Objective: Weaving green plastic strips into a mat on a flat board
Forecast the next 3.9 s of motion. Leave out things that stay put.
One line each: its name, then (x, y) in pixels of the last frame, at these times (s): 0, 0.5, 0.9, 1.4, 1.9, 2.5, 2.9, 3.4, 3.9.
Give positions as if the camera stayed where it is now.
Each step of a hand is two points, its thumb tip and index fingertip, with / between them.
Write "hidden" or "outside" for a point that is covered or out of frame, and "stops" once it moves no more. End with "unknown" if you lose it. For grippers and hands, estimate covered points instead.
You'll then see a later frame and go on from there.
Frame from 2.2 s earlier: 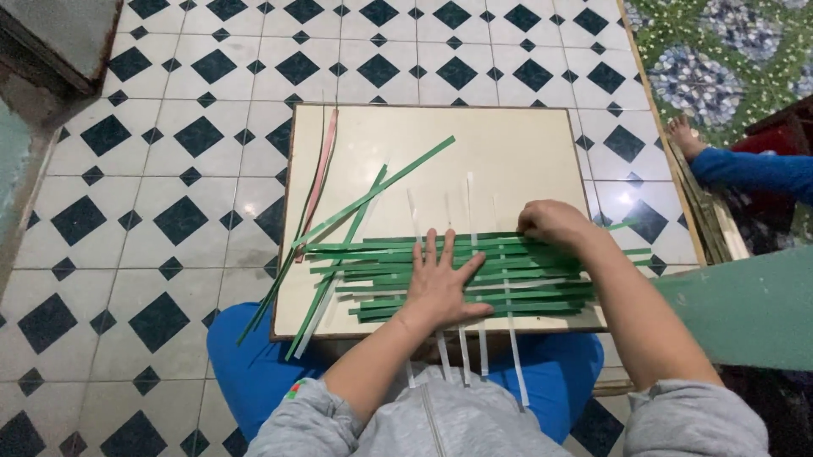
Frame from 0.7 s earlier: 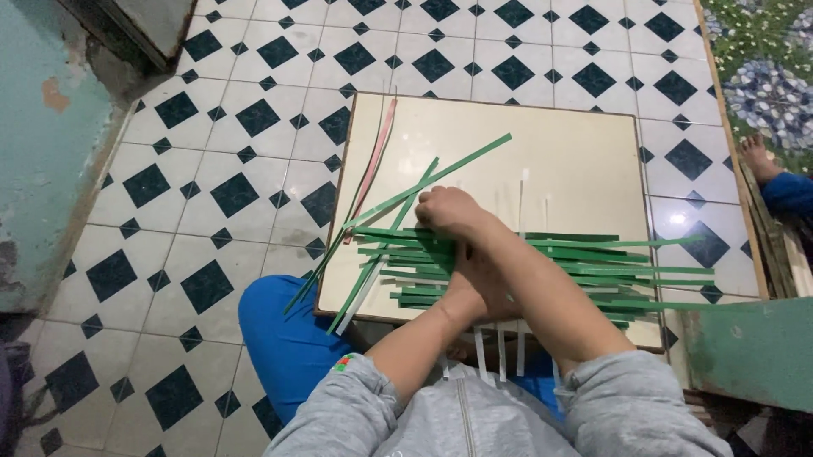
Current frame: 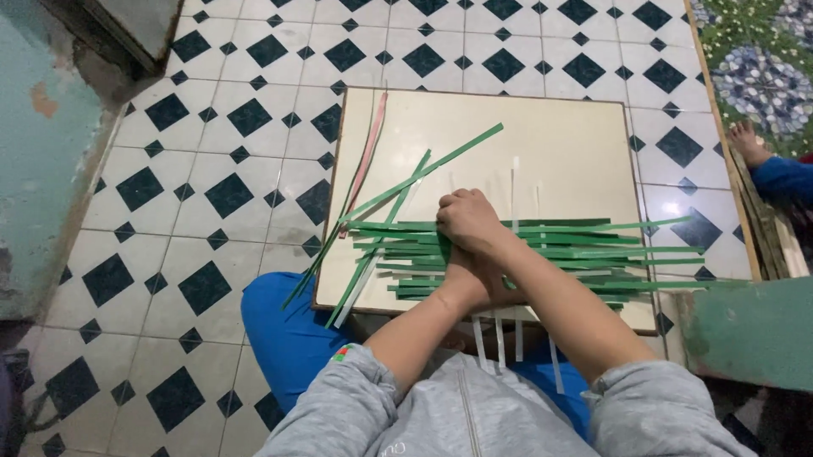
left hand: (525, 294)/(521, 245) (470, 300)/(486, 226) (421, 312)/(453, 242) (430, 315)/(466, 243) (432, 315)/(466, 242) (441, 316)/(475, 241) (451, 305)/(449, 227) (451, 306)/(442, 230) (452, 307)/(443, 230)
right hand: (439, 228)/(445, 222) (540, 258)/(529, 209) (563, 324)/(543, 238) (549, 317)/(536, 225) (552, 308)/(523, 223) (551, 311)/(522, 225) (475, 258)/(464, 245) (454, 255)/(450, 228) (454, 233)/(450, 219)

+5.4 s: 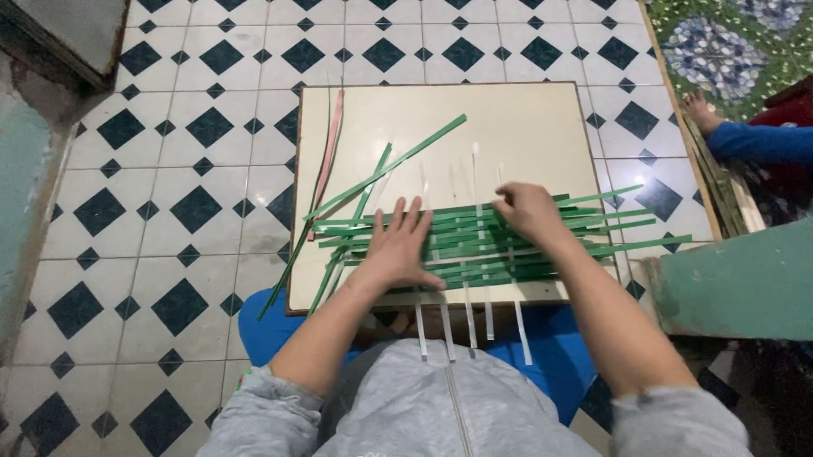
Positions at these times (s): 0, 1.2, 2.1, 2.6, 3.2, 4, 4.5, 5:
green plastic strip: (389, 166) (389, 166) (389, 166) (389, 166) (390, 85) (667, 170) (590, 187) (571, 185)
left hand: (448, 290)/(430, 212) (481, 292)/(468, 223) (481, 293)/(470, 224) (478, 289)/(467, 223) (486, 290)/(472, 223) (484, 293)/(472, 225) (481, 294)/(475, 227) (480, 296)/(481, 225)
right hand: (494, 205)/(496, 199) (475, 213)/(476, 186) (502, 221)/(491, 206) (408, 194)/(401, 186) (384, 99)/(368, 113) (559, 186)/(557, 184) (548, 196)/(541, 192) (530, 201)/(523, 191)

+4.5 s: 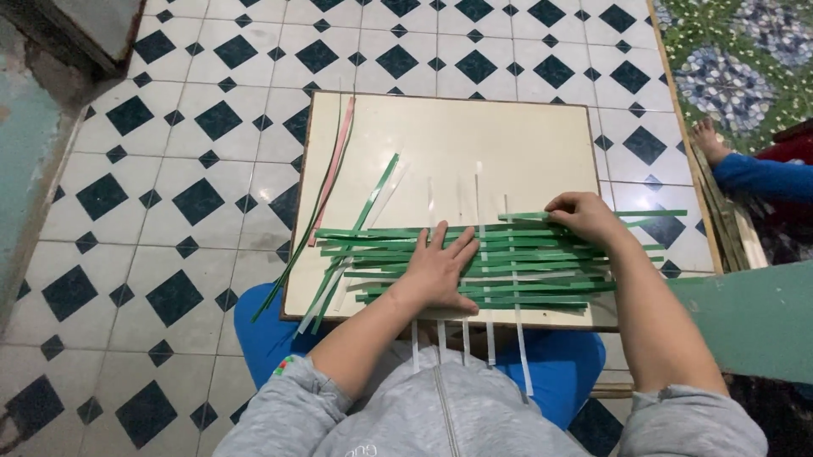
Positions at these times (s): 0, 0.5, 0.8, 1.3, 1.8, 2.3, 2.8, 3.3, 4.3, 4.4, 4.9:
green plastic strip: (593, 215) (575, 210) (569, 210) (568, 206) (548, 214) stops
white plastic strip: (516, 292) (516, 292) (516, 292) (531, 283) (547, 274) (536, 268) (517, 289) stops
left hand: (478, 314)/(475, 244) (476, 315)/(482, 243) (474, 313)/(480, 244) (475, 312)/(483, 242) (474, 315)/(482, 244) (473, 313)/(489, 244) (477, 316)/(495, 242) (486, 320)/(501, 245) (497, 321)/(505, 259) stops
right hand: (551, 219)/(544, 214) (533, 222)/(526, 211) (524, 219)/(515, 211) (508, 208)/(499, 204) (555, 238)/(555, 230) (579, 325)/(579, 312) (518, 345)/(521, 332) (516, 348)/(524, 328) (524, 284)/(521, 271) (526, 286)/(524, 272) (520, 282)/(517, 269)

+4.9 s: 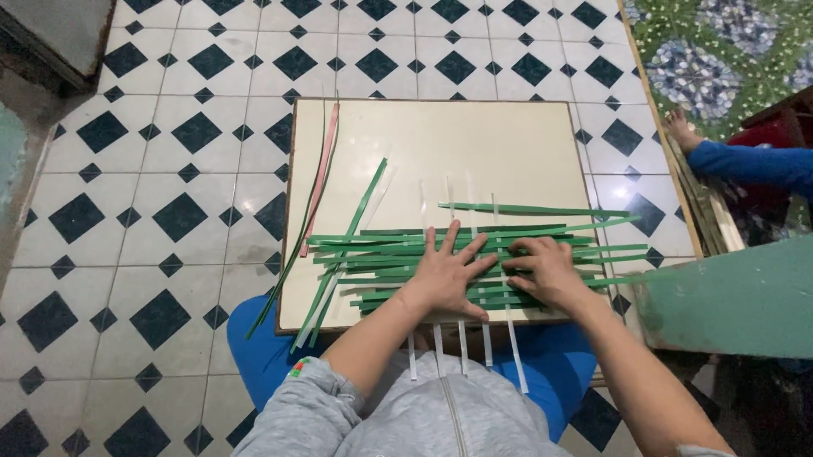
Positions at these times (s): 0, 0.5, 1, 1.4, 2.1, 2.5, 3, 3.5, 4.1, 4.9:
green plastic strip: (535, 209) (535, 212) (526, 216) (517, 211) (493, 204) (495, 205) (493, 208) (498, 207) (484, 215) (489, 206)
left hand: (490, 321)/(496, 258) (490, 321)/(496, 260) (489, 319)/(499, 258) (489, 317)/(498, 262) (489, 319)/(496, 261) (489, 320)/(496, 259) (479, 282)/(466, 235) (454, 277)/(430, 242) (456, 282)/(436, 234) (460, 284)/(439, 235)
right hand: (511, 280)/(507, 268) (478, 217)/(467, 204) (447, 214)/(442, 199) (446, 217)/(429, 195) (434, 210)/(429, 198) (515, 208)/(504, 198) (507, 205)/(502, 197) (418, 209)/(414, 205) (414, 209)/(412, 202) (519, 207)/(512, 195)

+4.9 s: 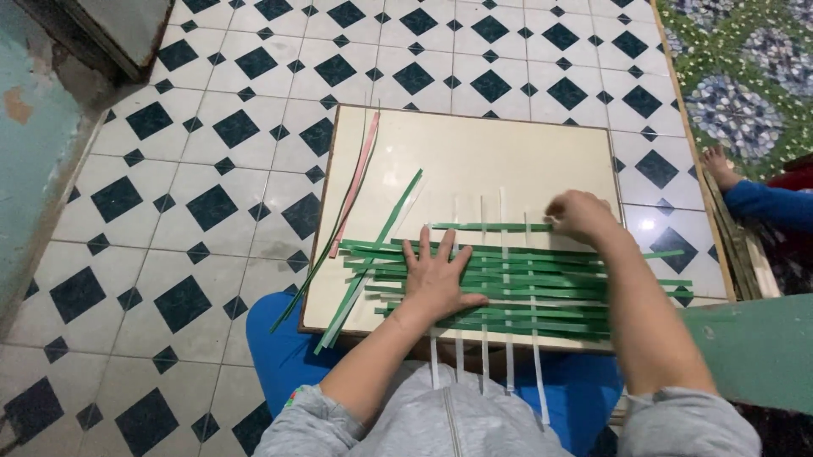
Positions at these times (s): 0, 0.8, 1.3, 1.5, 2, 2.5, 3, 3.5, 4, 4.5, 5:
green plastic strip: (521, 227) (502, 226) (502, 227) (503, 240) stops
left hand: (487, 302)/(469, 251) (488, 305)/(468, 251) (487, 302)/(470, 251) (487, 302)/(470, 252) (486, 305)/(471, 251) (515, 323)/(501, 257) stops
right hand: (552, 231)/(545, 218) (502, 234)/(486, 214) (481, 228)/(467, 220) (483, 234)/(469, 227) (478, 243)/(463, 238) (549, 286)/(525, 235) (533, 298)/(521, 243) (534, 291)/(525, 240) (545, 247)/(545, 246) (536, 244)/(539, 248) (592, 248)/(593, 246)

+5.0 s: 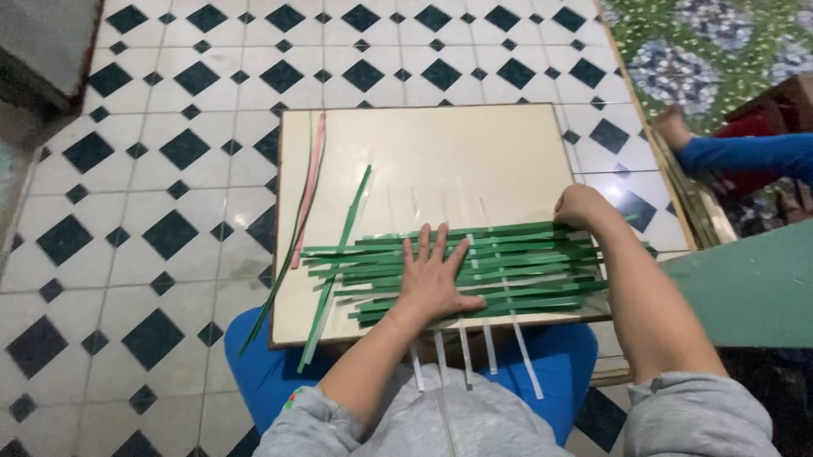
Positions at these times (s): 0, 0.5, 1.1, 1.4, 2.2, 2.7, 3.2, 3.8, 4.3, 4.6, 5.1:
white plastic strip: (339, 264) (339, 264) (339, 264) (339, 264) (339, 264) (337, 257) (335, 257) (343, 248) (365, 216) (468, 157) (658, 212)
left hand: (488, 307)/(467, 243) (489, 305)/(467, 243) (488, 306)/(467, 242) (478, 301)/(468, 242) (490, 316)/(469, 246) (486, 312)/(451, 248) (484, 304)/(458, 247) (485, 301)/(462, 245) (486, 302)/(462, 241) (486, 296)/(463, 233) (488, 299)/(467, 236)
right hand: (553, 222)/(554, 219) (563, 215)/(565, 215) (523, 206)/(524, 185) (401, 242)/(396, 239) (341, 226)/(342, 225) (352, 232)/(355, 231) (349, 231)/(354, 225) (361, 227)/(365, 224) (392, 172)/(396, 176) (511, 139)/(507, 152) (627, 212)/(627, 211)

